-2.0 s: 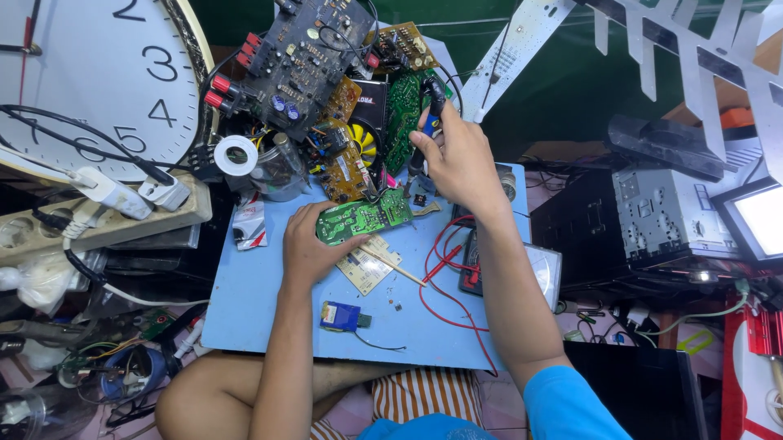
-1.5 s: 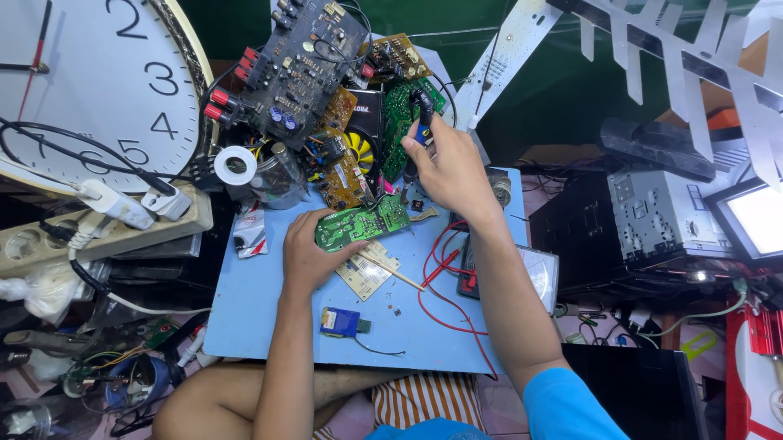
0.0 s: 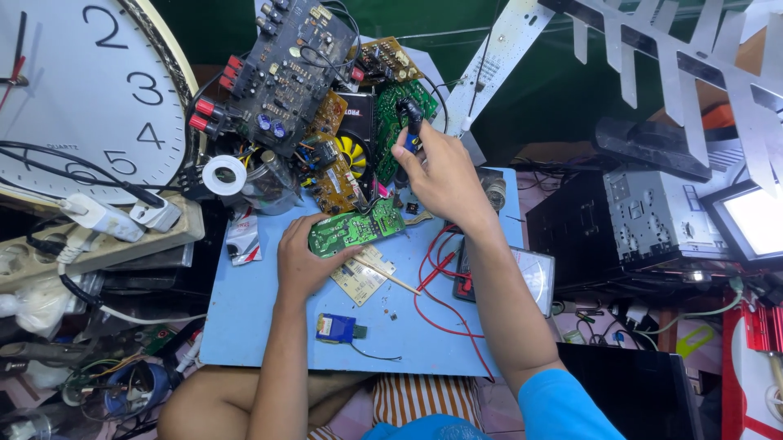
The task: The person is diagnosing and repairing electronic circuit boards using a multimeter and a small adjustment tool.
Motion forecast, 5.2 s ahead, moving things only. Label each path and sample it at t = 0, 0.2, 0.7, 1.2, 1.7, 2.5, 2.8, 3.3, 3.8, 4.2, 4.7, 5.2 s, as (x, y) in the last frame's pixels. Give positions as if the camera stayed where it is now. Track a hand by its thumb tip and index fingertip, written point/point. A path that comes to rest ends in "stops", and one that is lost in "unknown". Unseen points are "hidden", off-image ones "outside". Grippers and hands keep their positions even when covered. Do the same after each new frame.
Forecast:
blue and black soldering iron: (412, 138) (412, 140) (409, 141) (409, 141) (408, 141) (407, 140) (411, 137) (411, 133) (403, 136) (401, 148) (394, 150) (414, 136)
right hand: (401, 146)/(404, 150) (405, 149)/(408, 152) (402, 151)/(407, 152) (401, 152)/(405, 153) (394, 151)/(399, 151) (394, 150)/(398, 151) (400, 149)/(407, 154) (400, 143)/(405, 150) (393, 150)/(398, 152) (393, 160)/(396, 160) (384, 166)/(389, 163) (399, 145)/(409, 150)

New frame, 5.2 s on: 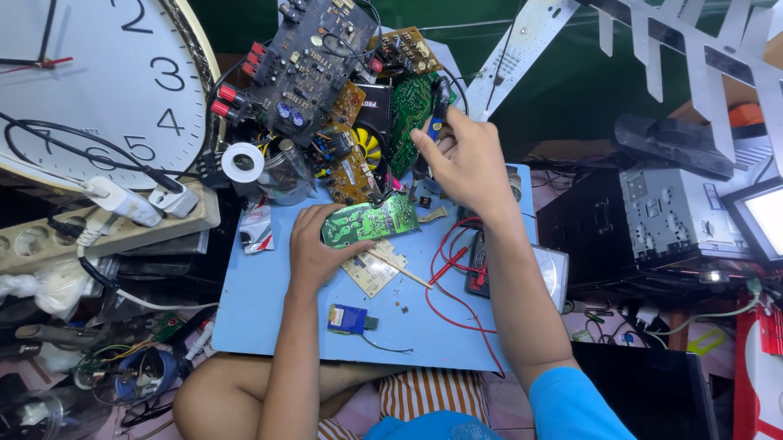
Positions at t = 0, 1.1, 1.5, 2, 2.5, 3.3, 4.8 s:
blue and black soldering iron: (434, 125) (531, 124) (515, 160) (488, 212) (503, 206) (524, 199) (524, 184)
wooden-handled brush: (395, 266) (395, 266) (395, 266) (395, 266) (395, 266) (395, 266) (383, 253)
right hand: (420, 134)/(429, 139) (518, 125)/(512, 139) (512, 162)/(507, 165) (495, 216)/(483, 209) (501, 205)/(502, 186) (515, 195)/(516, 187) (395, 270)/(388, 252)

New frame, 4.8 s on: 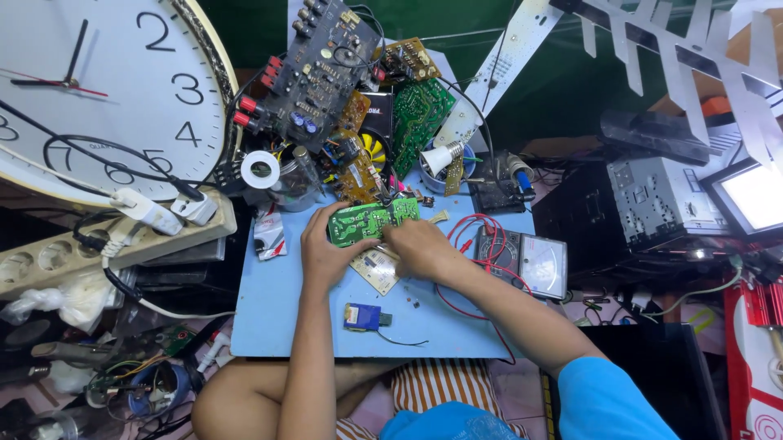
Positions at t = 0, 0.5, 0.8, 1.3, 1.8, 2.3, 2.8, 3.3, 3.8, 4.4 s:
green circuit board: (373, 220) (373, 222) (370, 224) (355, 221) (347, 216) (354, 167) (360, 173) (364, 199) (363, 198) (354, 195)
wooden-handled brush: (389, 252) (404, 215) (385, 181) (386, 142) (408, 112) (423, 113) (437, 119) (404, 148) (396, 140) (419, 119)
left hand: (380, 243)/(346, 202) (375, 241)/(342, 202) (373, 244)/(338, 205) (339, 224)/(321, 216) (328, 218)/(310, 216) (327, 164)/(306, 161) (336, 175)/(317, 173) (336, 201)/(313, 195) (368, 215)/(327, 184) (363, 212)/(319, 194)
right hand: (402, 267)/(394, 250) (415, 206)/(413, 197) (402, 185)/(393, 175) (408, 148)/(371, 140) (395, 113)/(398, 130) (409, 126)/(410, 144) (413, 120)/(406, 143) (390, 171)/(382, 167) (383, 159)/(376, 156) (393, 108)/(381, 124)

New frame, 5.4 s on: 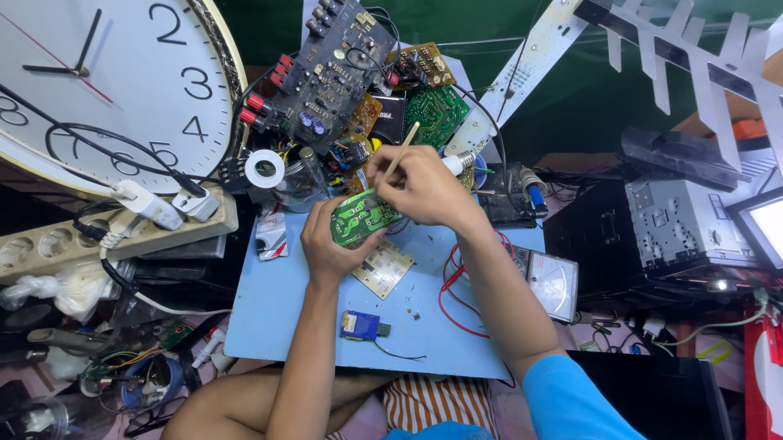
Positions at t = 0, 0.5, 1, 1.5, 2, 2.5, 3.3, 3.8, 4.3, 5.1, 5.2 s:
wooden-handled brush: (394, 165) (406, 154) (414, 139) (413, 136) (414, 129) (405, 153) (401, 146) (399, 149) (392, 141) (381, 146) (379, 146)
right hand: (379, 184)/(368, 182) (394, 177)/(386, 165) (403, 151)/(397, 146) (400, 148)/(393, 143) (402, 154)/(397, 149) (402, 174)/(398, 173) (393, 171)/(389, 164) (388, 167)/(391, 166) (379, 165)/(379, 160) (369, 161)/(364, 164) (368, 162)/(363, 163)

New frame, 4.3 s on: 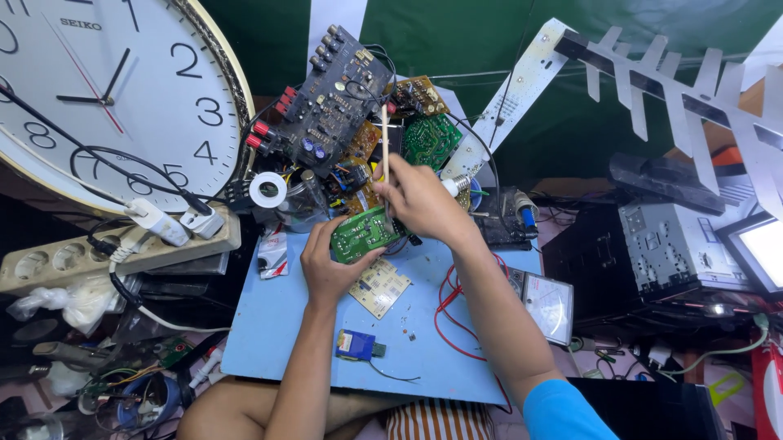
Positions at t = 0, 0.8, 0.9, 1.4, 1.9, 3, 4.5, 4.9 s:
wooden-handled brush: (385, 165) (374, 170) (373, 170) (369, 178) (370, 187) (383, 175) (347, 193) (353, 186)
left hand: (381, 248)/(345, 216) (381, 249)/(346, 217) (381, 247)/(346, 217) (382, 248)/(346, 218) (382, 249)/(346, 219) (382, 250)/(344, 220) (380, 251)/(333, 215) (381, 251)/(330, 214)
right hand: (373, 187)/(374, 182) (363, 183)/(359, 186) (362, 184)/(358, 185) (358, 187)/(355, 192) (358, 204)/(360, 214) (365, 198)/(365, 186) (336, 212)/(337, 200) (341, 199)/(344, 196)

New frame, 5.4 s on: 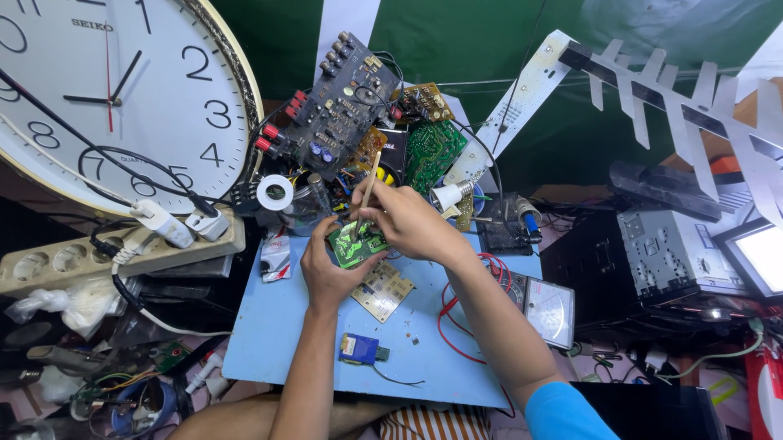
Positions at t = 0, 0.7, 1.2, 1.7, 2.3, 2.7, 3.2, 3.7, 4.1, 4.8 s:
wooden-handled brush: (367, 193) (377, 176) (362, 198) (361, 193) (346, 208) (348, 206) (355, 197) (356, 198) (357, 193) (375, 191)
left hand: (385, 255)/(333, 217) (383, 247)/(347, 223) (380, 246)/(354, 225) (381, 245)/(350, 221) (375, 247)/(332, 220) (377, 243)/(336, 223) (382, 244)/(337, 221) (377, 242)/(338, 222) (377, 241)/(351, 222) (380, 244)/(355, 225)
right hand: (360, 209)/(357, 206) (364, 194)/(365, 185) (376, 210)/(369, 212) (362, 227)/(366, 216) (355, 228)/(354, 221) (356, 227)/(356, 214) (360, 228)/(358, 213) (353, 227)/(358, 212) (355, 224)/(357, 211) (367, 208)/(371, 206)

